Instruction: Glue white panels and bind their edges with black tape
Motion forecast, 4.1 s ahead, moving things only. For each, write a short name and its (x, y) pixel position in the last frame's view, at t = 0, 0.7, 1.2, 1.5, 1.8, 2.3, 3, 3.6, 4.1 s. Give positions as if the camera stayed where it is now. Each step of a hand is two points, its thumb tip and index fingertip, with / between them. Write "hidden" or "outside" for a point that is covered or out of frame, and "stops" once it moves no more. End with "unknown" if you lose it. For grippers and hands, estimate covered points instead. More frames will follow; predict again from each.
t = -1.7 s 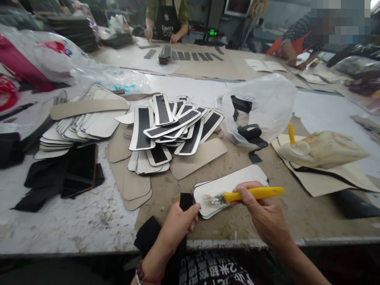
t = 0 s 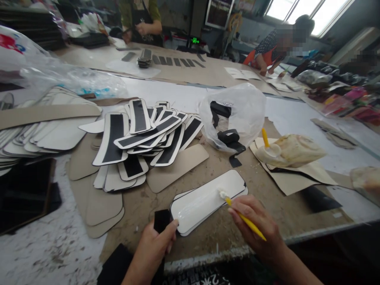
yellow-handled glue brush: (242, 215) (213, 214) (256, 195) (270, 195) (291, 205) (190, 244) (199, 250) (256, 241) (234, 234)
bunch of black tape strips: (162, 221) (160, 223) (161, 222) (161, 221) (151, 225) (146, 268) (155, 261) (150, 229) (159, 214)
left hand: (179, 219)/(172, 234) (176, 220)/(171, 229) (177, 220)/(172, 233) (178, 219)/(172, 235) (169, 215)/(164, 225) (151, 219)/(159, 221) (172, 240)/(175, 235) (170, 218)/(166, 221) (173, 212)/(170, 213)
right hand: (236, 214)/(229, 210) (214, 208)/(210, 213) (249, 192)/(247, 192) (261, 192)/(259, 191) (278, 197)/(274, 195) (170, 268)/(178, 260) (191, 259)/(191, 262) (238, 253)/(244, 265) (227, 238)/(229, 247)

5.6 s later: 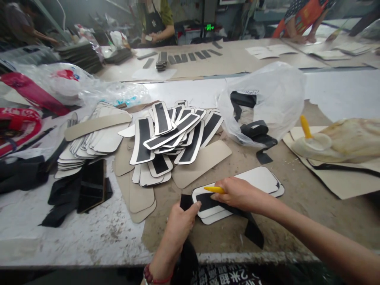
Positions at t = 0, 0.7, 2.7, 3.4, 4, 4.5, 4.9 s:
yellow-handled glue brush: (218, 190) (257, 175) (269, 165) (308, 173) (315, 180) (309, 182) (296, 182)
white rounded panel: (236, 190) (236, 190) (236, 190) (241, 195) (238, 199) (234, 201) (226, 200)
black tape strip: (233, 207) (229, 193) (229, 191) (241, 195) (238, 199) (234, 200) (226, 200)
bunch of black tape strips: (186, 203) (187, 203) hidden (178, 210) (168, 214) (169, 218) (169, 214)
right hand: (217, 198)/(219, 199) (256, 180)/(259, 178) (263, 173)/(266, 166) (278, 175)/(286, 175) (284, 181)/(284, 180) (281, 183)/(282, 182) (273, 182)/(275, 185)

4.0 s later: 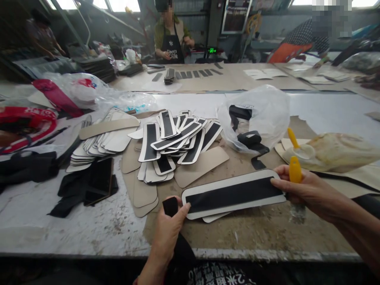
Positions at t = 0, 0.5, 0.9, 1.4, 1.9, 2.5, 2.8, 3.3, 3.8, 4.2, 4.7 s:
yellow-handled glue brush: (296, 178) (291, 179) (281, 180) (275, 182) (280, 192) (293, 194) (291, 195) (285, 187) (281, 191) (287, 192) (292, 198)
white rounded panel: (233, 194) (229, 195) (222, 195) (219, 195) (223, 197) (227, 202) (226, 202) (225, 201) (224, 200) (225, 199) (230, 198)
black tape strip: (233, 194) (229, 195) (222, 195) (219, 196) (223, 197) (227, 202) (226, 203) (225, 201) (224, 200) (225, 199) (230, 198)
bunch of black tape strips: (170, 207) (171, 209) (172, 206) (169, 207) (170, 209) (168, 213) (167, 214) (166, 211) (168, 212) (172, 213) (178, 210)
left hand: (188, 203)/(179, 203) (187, 200)/(180, 208) (187, 197)/(180, 199) (184, 197)/(179, 199) (177, 199)/(180, 202) (176, 201)/(179, 203) (176, 200)/(179, 203) (176, 200)/(177, 201) (169, 200)/(181, 214) (186, 203)/(183, 205) (192, 201)/(185, 222)
right hand: (271, 179)/(272, 179) (269, 181)/(271, 182) (262, 180)/(265, 184) (259, 180)/(271, 191) (260, 188)/(265, 189) (266, 190)/(274, 199) (264, 190)/(273, 200) (263, 184)/(266, 194) (259, 187)/(266, 198) (270, 183)/(270, 197) (273, 186)/(276, 195)

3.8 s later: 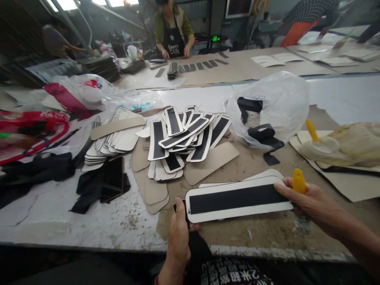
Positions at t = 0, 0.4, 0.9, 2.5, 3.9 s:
yellow-handled glue brush: (300, 188) (307, 190) (314, 196) (303, 186) (243, 195)
white rounded panel: (237, 199) (238, 197) (244, 197) (238, 196) (186, 120)
black tape strip: (237, 199) (238, 197) (244, 197) (238, 196) (186, 120)
bunch of black tape strips: (179, 210) (183, 211) (190, 208) hidden (198, 206)
left hand: (180, 198)/(193, 211) (198, 201)/(193, 202) (204, 200)/(198, 220) unknown
right hand: (275, 184)/(282, 195) (287, 181)/(287, 194) (292, 184)/(295, 193) (278, 173)/(283, 185) (242, 187)/(239, 192)

